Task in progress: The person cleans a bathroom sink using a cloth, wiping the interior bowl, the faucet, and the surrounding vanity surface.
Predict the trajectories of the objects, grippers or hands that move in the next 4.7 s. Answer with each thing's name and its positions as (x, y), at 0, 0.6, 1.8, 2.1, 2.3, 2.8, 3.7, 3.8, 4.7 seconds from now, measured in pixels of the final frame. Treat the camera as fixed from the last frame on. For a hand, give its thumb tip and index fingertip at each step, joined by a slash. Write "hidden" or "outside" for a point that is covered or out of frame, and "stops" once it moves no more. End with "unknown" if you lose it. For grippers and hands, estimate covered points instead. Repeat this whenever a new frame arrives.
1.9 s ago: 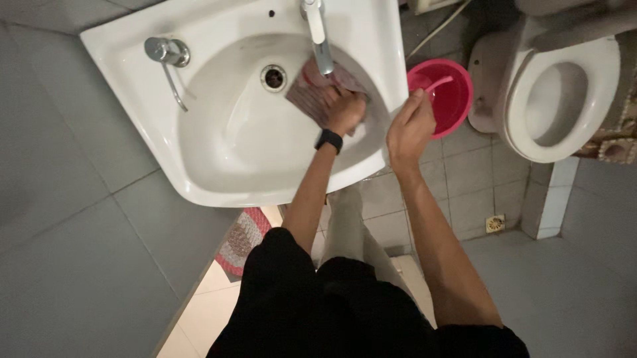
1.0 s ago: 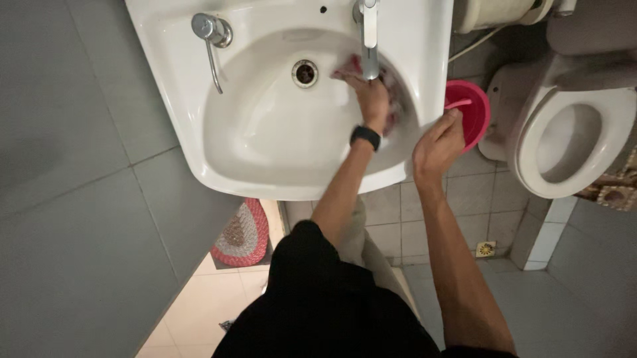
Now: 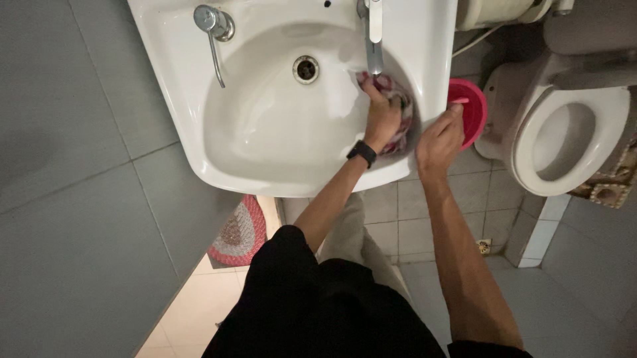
red and grey striped cloth: (392, 109) (352, 49) (330, 34) (375, 56) (403, 82) (403, 112) (382, 68) (392, 78) (339, 42)
left hand: (394, 96)/(368, 76) (337, 30)/(328, 29) (318, 16)/(312, 22) (369, 34)/(346, 24) (413, 68)/(393, 60) (414, 97)/(401, 90) (381, 43)/(364, 44) (406, 60)/(388, 56) (326, 18)/(314, 25)

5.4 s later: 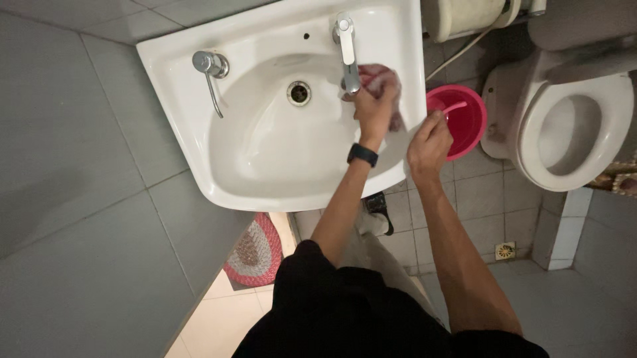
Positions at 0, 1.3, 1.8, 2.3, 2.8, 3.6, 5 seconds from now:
red and grey striped cloth: (378, 92) (317, 65) (384, 104) (380, 85) (389, 103) (382, 30) (377, 44)
left hand: (392, 83)/(370, 74) (308, 51)/(298, 58) (407, 96)/(380, 88) (392, 61)/(363, 61) (407, 94)/(371, 86) outside (429, 14)/outside

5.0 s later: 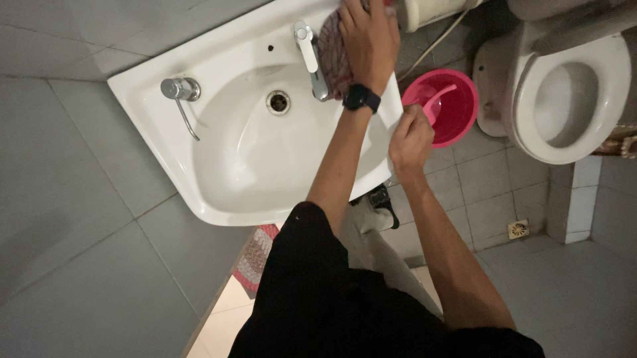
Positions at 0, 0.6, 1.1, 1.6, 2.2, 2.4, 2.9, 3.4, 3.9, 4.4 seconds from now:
red and grey striped cloth: (344, 48) (358, 72) (344, 34) (368, 82) (343, 32) (348, 37) (366, 88) (350, 31) (356, 51) (342, 36)
left hand: (393, 11)/outside (399, 63)/(385, 40) (400, 7)/outside (416, 88)/(413, 66) outside (394, 17)/outside (404, 91)/(397, 73) (370, 28)/outside (373, 61)/(356, 43) (374, 37)/(356, 16)
right hand: (413, 107)/(404, 114) (412, 107)/(405, 109) (417, 108)/(405, 112) (421, 108)/(413, 104) (416, 110)/(407, 114) (418, 109)/(404, 114) (415, 109)/(406, 111) (416, 110)/(403, 118) (416, 107)/(406, 110) (415, 108)/(403, 115)

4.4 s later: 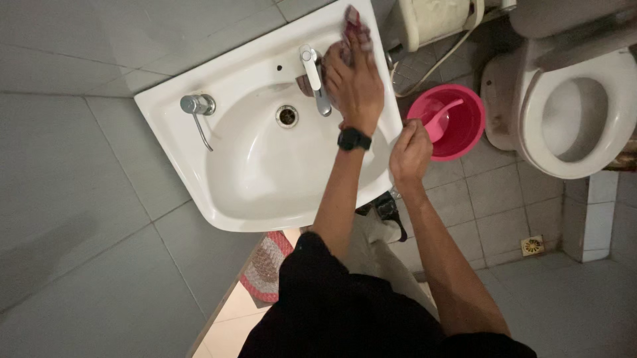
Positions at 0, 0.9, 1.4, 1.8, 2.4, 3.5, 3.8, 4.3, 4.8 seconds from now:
red and grey striped cloth: (343, 58) (341, 58) (359, 81) (342, 62) (350, 74) (353, 81) (355, 91) (359, 104) (372, 135)
left hand: (373, 58)/(356, 40) (370, 54)/(353, 30) (378, 89)/(363, 64) (382, 43)/(369, 16) (406, 60)/(397, 63) (423, 82)/(401, 94) (424, 98)/(404, 108) (425, 114)/(406, 121) (435, 148)/(418, 153)
right hand: (412, 123)/(402, 129) (410, 121)/(403, 126) (409, 122)/(400, 127) (409, 121)/(400, 123) (409, 119)/(401, 123) (409, 126)/(406, 121) (409, 127)/(414, 119) (421, 135)/(423, 128) (460, 180)/(449, 176)

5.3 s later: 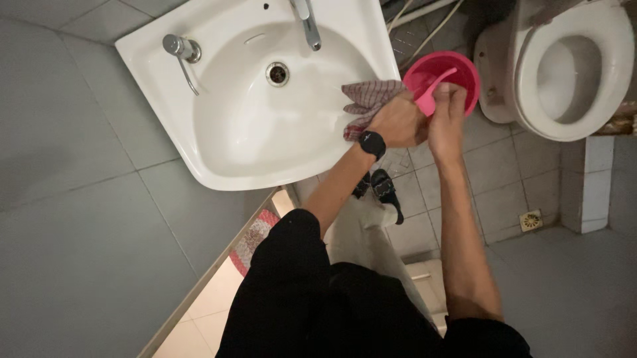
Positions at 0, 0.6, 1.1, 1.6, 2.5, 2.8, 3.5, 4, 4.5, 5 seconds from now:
red and grey striped cloth: (372, 105) (360, 123) (364, 133) (303, 159) (361, 121) (305, 154) (350, 136) (309, 155) (280, 166) (369, 107)
left hand: (428, 131)/(414, 126) (400, 171)/(394, 160) (264, 165)/(261, 152) (267, 162)/(265, 148) (264, 161)/(259, 151) (263, 163)/(261, 153) (261, 167)/(259, 157) (261, 163)/(259, 155) (254, 164)/(253, 155) (253, 164)/(254, 156)
right hand: (446, 88)/(438, 89) (383, 118)/(397, 114) (370, 126)/(366, 120) (293, 181)/(299, 153) (364, 136)/(369, 133) (301, 186)/(306, 157) (369, 145)/(345, 133) (313, 174)/(278, 153) (285, 189)/(281, 168) (398, 131)/(372, 108)

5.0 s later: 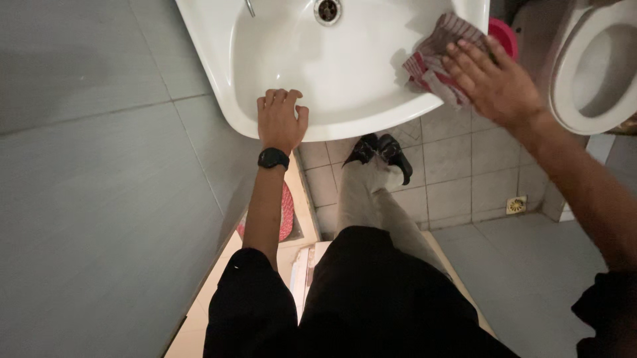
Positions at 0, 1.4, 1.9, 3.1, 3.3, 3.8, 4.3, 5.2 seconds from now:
red and grey striped cloth: (444, 58) (427, 79) (353, 111) (356, 107) (315, 114) (366, 104) (368, 99) (428, 79)
right hand: (471, 89)/(448, 59) (442, 100)/(431, 77) (365, 130)/(344, 105) (357, 138)/(354, 106) (304, 141)/(307, 108) (378, 117)/(374, 110) (367, 115)/(353, 97) (436, 101)/(425, 83)

